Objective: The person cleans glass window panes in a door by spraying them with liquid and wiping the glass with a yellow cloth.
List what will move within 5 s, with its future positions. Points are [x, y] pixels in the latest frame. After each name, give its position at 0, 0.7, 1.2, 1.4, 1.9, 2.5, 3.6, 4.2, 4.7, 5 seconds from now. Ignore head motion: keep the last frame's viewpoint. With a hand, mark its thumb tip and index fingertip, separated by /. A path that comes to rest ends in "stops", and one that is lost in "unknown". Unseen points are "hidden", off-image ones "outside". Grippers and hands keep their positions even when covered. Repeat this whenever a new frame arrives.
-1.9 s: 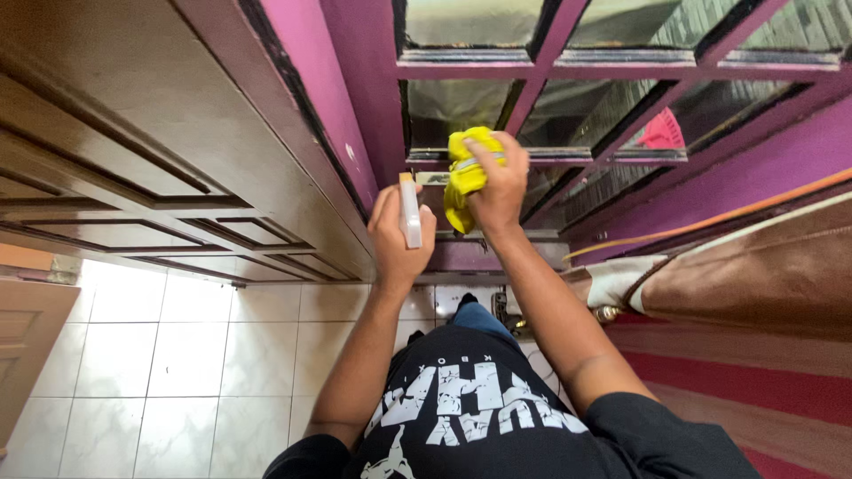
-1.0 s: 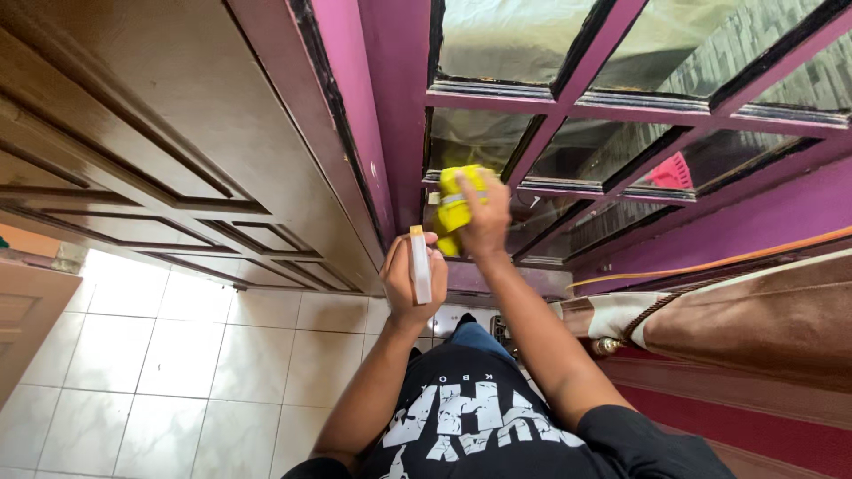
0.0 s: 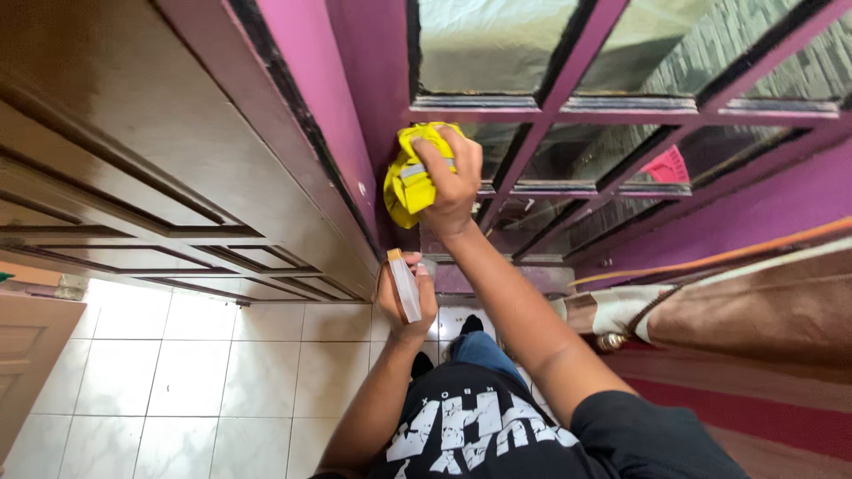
yellow cloth: [417, 173] [484, 191] [484, 221] [485, 248] [574, 232] [680, 229] [682, 209] [567, 163] [592, 149] [551, 173]
clear spray bottle with white trigger head: [407, 290] [407, 296] [397, 297] [402, 297] [468, 281] [584, 219] [565, 234] [520, 242] stops
left hand: [419, 269]/[414, 259] [414, 278]/[411, 267] [404, 279]/[402, 269] [414, 281]/[412, 273] [484, 267]/[480, 261] [606, 202]/[591, 206] [580, 219]/[574, 212] [535, 221]/[529, 212] [530, 225]/[525, 218] [529, 226]/[525, 219]
right hand: [407, 168]/[420, 141] [474, 186]/[495, 166] [481, 225]/[486, 204] [494, 245]/[504, 224] [587, 222]/[597, 211] [701, 217]/[728, 206] [699, 199]/[768, 190] [528, 160]/[571, 144] [587, 131]/[623, 125] [532, 178]/[555, 158]

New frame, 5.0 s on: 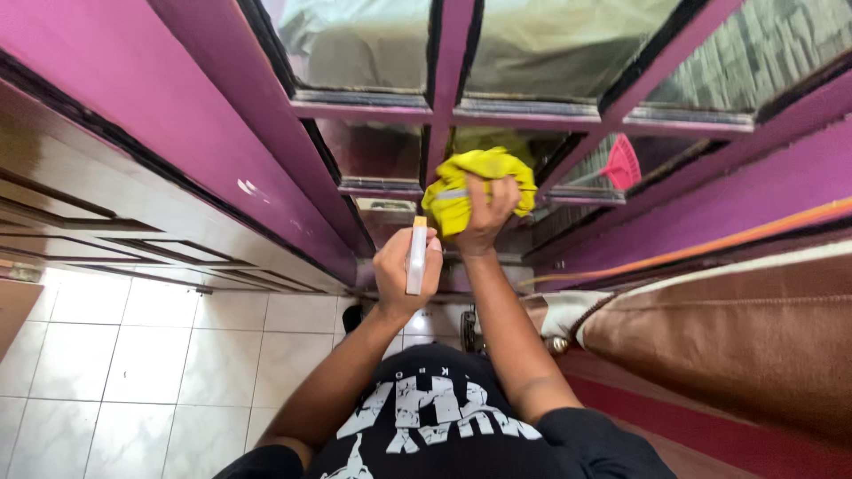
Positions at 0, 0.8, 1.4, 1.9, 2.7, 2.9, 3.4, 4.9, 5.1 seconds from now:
yellow cloth: [477, 186] [519, 190] [483, 180] [495, 205] [510, 214] [475, 197] [486, 192] [492, 210] [485, 231]
clear spray bottle with white trigger head: [415, 262] [424, 258] [433, 253] [415, 246] [417, 259] [428, 262] [435, 243] [432, 262] [434, 262]
left hand: [432, 245]/[429, 236] [441, 239]/[438, 231] [450, 233]/[443, 228] [428, 226]/[427, 223] [430, 242]/[428, 239] [442, 247]/[438, 238] [451, 229]/[445, 216] [450, 246]/[447, 239] [455, 250]/[447, 239]
right hand: [459, 190]/[480, 171] [494, 175]/[560, 167] [455, 173]/[472, 160] [487, 205]/[504, 198] [495, 212]/[514, 196] [464, 202]/[468, 185] [471, 192]/[482, 176] [483, 211]/[516, 194] [478, 229]/[503, 205]

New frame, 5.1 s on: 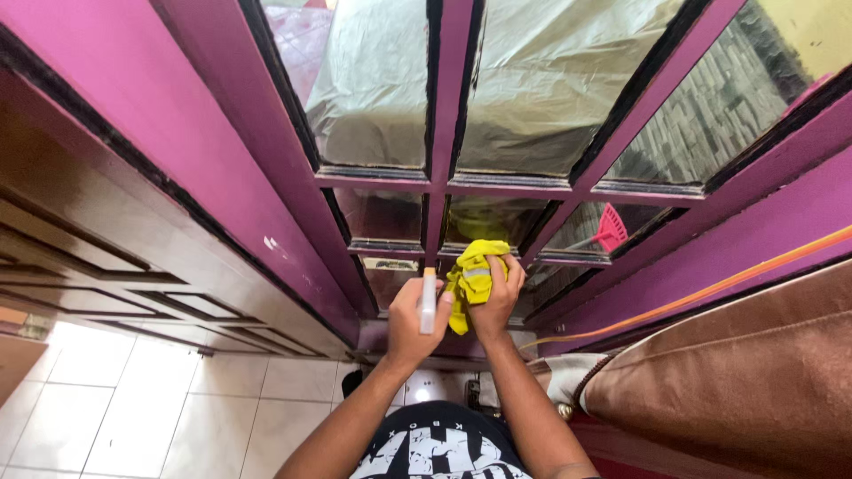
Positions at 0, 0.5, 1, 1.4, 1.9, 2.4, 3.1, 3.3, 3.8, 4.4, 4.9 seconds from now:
yellow cloth: [475, 278] [463, 296] [458, 306] [462, 306] [470, 310] [523, 227] [499, 245] [507, 235] [483, 236] [466, 224] [479, 231]
clear spray bottle with white trigger head: [427, 306] [434, 287] [426, 306] [428, 303] [431, 307] [429, 324] [426, 325] [425, 322] [401, 315] [416, 319] [409, 322]
left hand: [446, 294]/[439, 284] [446, 274]/[440, 267] [454, 287]/[450, 271] [454, 277]/[455, 258] [457, 293]/[454, 259] [442, 288]/[437, 288] [441, 296]/[435, 298] [440, 293]/[434, 296] [411, 287]/[404, 290] [429, 294]/[422, 294] [418, 296]/[411, 297]
right hand: [468, 277]/[489, 254] [460, 290]/[476, 265] [460, 305]/[460, 272] [456, 309]/[469, 270] [450, 297]/[467, 266] [506, 230]/[545, 230] [464, 256]/[488, 232] [480, 234]/[499, 215] [451, 242]/[488, 219] [462, 221]/[502, 207] [463, 236]/[471, 221]

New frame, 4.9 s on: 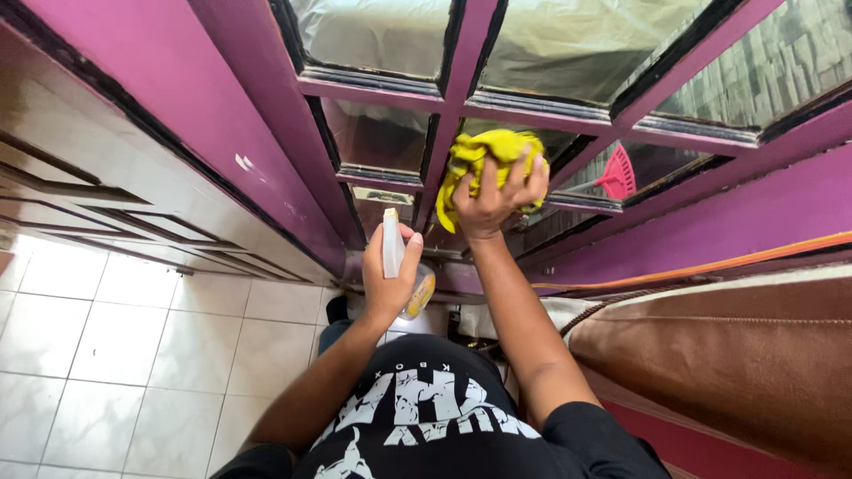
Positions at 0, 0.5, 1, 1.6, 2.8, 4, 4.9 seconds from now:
yellow cloth: [490, 170] [465, 161] [517, 191] [475, 186] [321, 144] [356, 166] [388, 278]
clear spray bottle with white trigger head: [405, 266] [426, 262] [454, 242] [410, 254] [340, 213] [460, 253] [429, 270]
left hand: [416, 238]/[409, 240] [439, 233]/[432, 233] [467, 216]/[462, 214] [419, 227]/[412, 226] [343, 199]/[353, 179] [375, 192]/[338, 163] [395, 283]/[384, 244]
right hand: [471, 175]/[482, 158] [448, 167]/[455, 145] [509, 193]/[523, 181] [475, 186]/[490, 162] [334, 178]/[317, 134] [448, 226]/[447, 215] [401, 266]/[415, 246]

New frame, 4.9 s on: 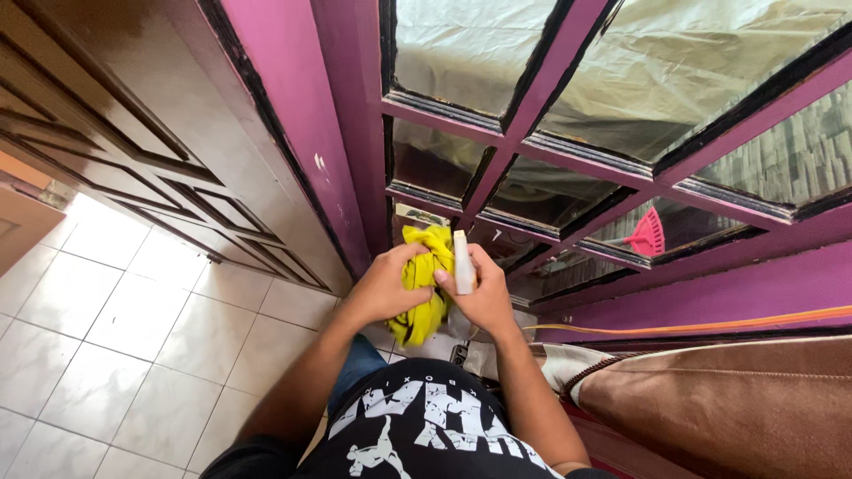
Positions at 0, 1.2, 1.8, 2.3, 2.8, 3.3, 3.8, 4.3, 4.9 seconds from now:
yellow cloth: [423, 282] [438, 259] [420, 302] [451, 279] [462, 253] [449, 263] [393, 236] [380, 235] [422, 168]
clear spray bottle with white trigger head: [463, 282] [472, 283] [461, 288] [490, 272] [490, 272] [476, 285] [478, 256] [457, 240] [491, 268]
left hand: [429, 289]/[425, 250] [430, 245]/[405, 216] [419, 280]/[438, 241] [449, 287]/[455, 238] [468, 283]/[438, 220] [462, 287]/[454, 235] [410, 245]/[389, 214] [397, 246]/[376, 213] [457, 198]/[454, 188]
right hand: [438, 273]/[454, 257] [445, 284]/[464, 242] [441, 310]/[442, 258] [465, 269]/[478, 243] [477, 255]/[484, 241] [465, 269]/[468, 255] [463, 240]/[470, 235] [436, 215]/[449, 230] [478, 243]/[480, 238]

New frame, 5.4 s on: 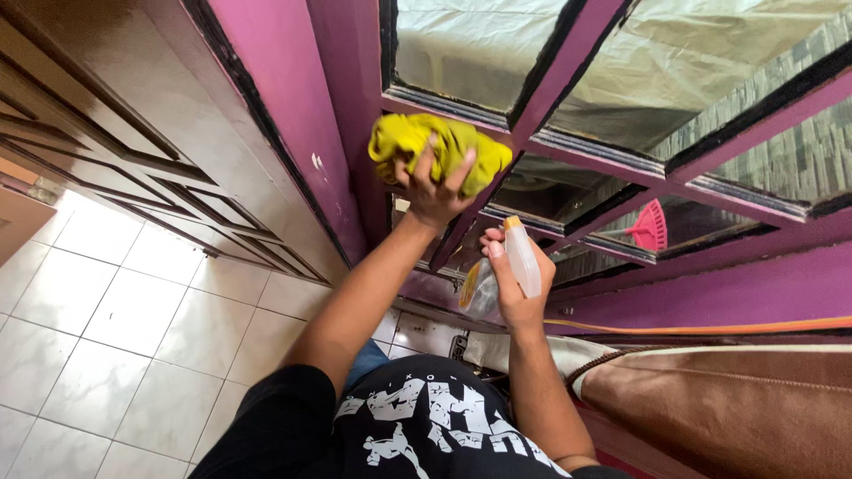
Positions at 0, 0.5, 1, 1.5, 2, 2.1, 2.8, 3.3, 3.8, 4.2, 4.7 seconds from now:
yellow cloth: [437, 153] [431, 152] [422, 145] [412, 169] [404, 180] [408, 172] [441, 190] [416, 186] [403, 188] [411, 178] [445, 160]
clear spray bottle with white trigger head: [503, 270] [506, 279] [504, 289] [501, 296] [501, 300] [500, 302] [495, 306] [504, 311] [504, 310] [511, 304] [512, 297]
left hand: [476, 174]/[464, 156] [466, 164]/[429, 152] [455, 167]/[423, 148] [451, 186]/[411, 161] [446, 193]/[384, 166] [445, 187]/[384, 158] [485, 221]/[419, 174] [455, 192]/[413, 166] [438, 192]/[408, 176] [450, 182]/[411, 166] [486, 170]/[443, 145]
right hand: [494, 247]/[496, 231] [501, 255]/[499, 233] [504, 262]/[494, 244] [497, 269]/[485, 252] [499, 275]/[484, 256] [495, 276]/[483, 257] [489, 278]/[473, 261] [500, 281]/[483, 264] [500, 276]/[488, 259] [515, 271]/[513, 250] [517, 268]/[514, 255]

